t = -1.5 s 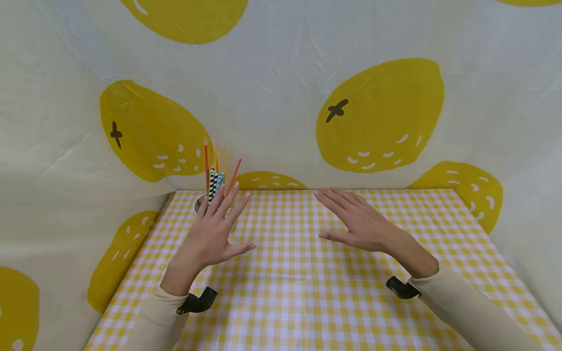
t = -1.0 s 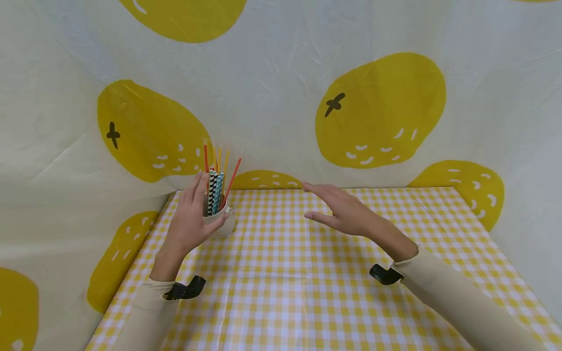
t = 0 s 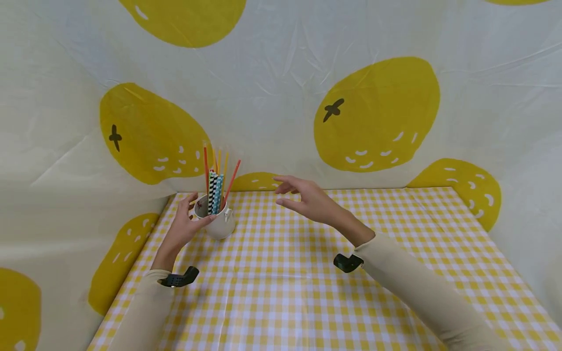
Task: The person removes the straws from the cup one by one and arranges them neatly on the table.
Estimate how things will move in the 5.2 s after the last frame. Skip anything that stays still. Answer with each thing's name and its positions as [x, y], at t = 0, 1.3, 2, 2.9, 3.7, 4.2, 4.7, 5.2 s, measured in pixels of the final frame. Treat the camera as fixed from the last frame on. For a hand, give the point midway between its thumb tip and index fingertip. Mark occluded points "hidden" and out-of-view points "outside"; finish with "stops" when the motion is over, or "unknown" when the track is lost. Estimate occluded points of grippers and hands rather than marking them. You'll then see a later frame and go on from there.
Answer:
right hand: [280, 191] [243, 185] [227, 183] [224, 184] [224, 183] [225, 190] [226, 199] [232, 175]

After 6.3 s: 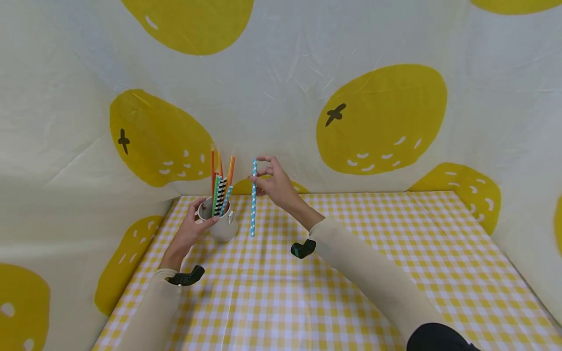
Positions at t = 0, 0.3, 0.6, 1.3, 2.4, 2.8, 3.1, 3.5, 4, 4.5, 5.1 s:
blue polka-dot paper straw: [254, 198] [254, 206] [255, 213] [254, 232] [242, 257] stops
right hand: [257, 168] [255, 181] [256, 191] [257, 211] [245, 236] [244, 241] [245, 240] [248, 234] [248, 223] [244, 211] [241, 206]

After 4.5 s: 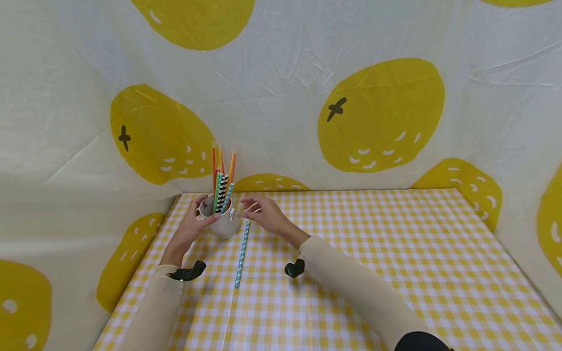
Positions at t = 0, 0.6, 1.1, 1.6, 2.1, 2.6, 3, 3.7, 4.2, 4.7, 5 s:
blue polka-dot paper straw: [228, 197] [228, 197] [228, 197] [228, 197] [228, 196] [228, 194] [229, 193] [235, 184] [245, 184] [255, 191] [257, 200]
right hand: [246, 209] [242, 204] [237, 204] [232, 206] [230, 201] [231, 200] [235, 197] [243, 180] [251, 169] [257, 176] [258, 184]

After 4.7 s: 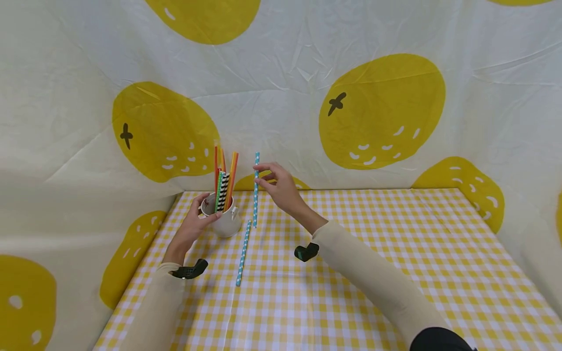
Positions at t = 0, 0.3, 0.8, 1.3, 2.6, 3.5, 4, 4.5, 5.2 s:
blue polka-dot paper straw: [256, 190] [258, 198] [256, 216] [257, 236] [252, 256] stops
right hand: [258, 174] [259, 183] [259, 200] [259, 219] [258, 238] [258, 237] [259, 235] [257, 223] [240, 193]

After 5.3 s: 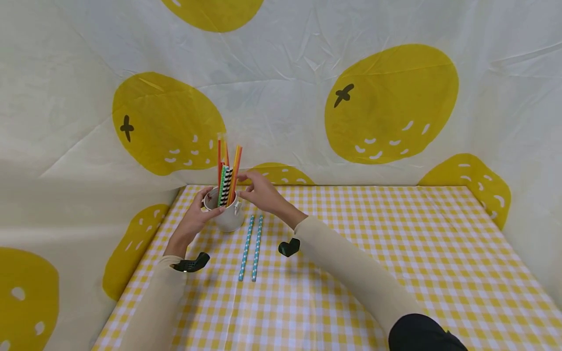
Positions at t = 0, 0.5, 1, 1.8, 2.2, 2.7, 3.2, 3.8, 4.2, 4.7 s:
black-and-white striped paper straw: [227, 186] [227, 186] [229, 188] [231, 190] [233, 193] [234, 190] [236, 180] [243, 172] [255, 185] [261, 204]
right hand: [241, 185] [235, 177] [233, 178] [234, 184] [235, 190] [235, 190] [238, 171] [249, 152] [259, 157] [265, 181]

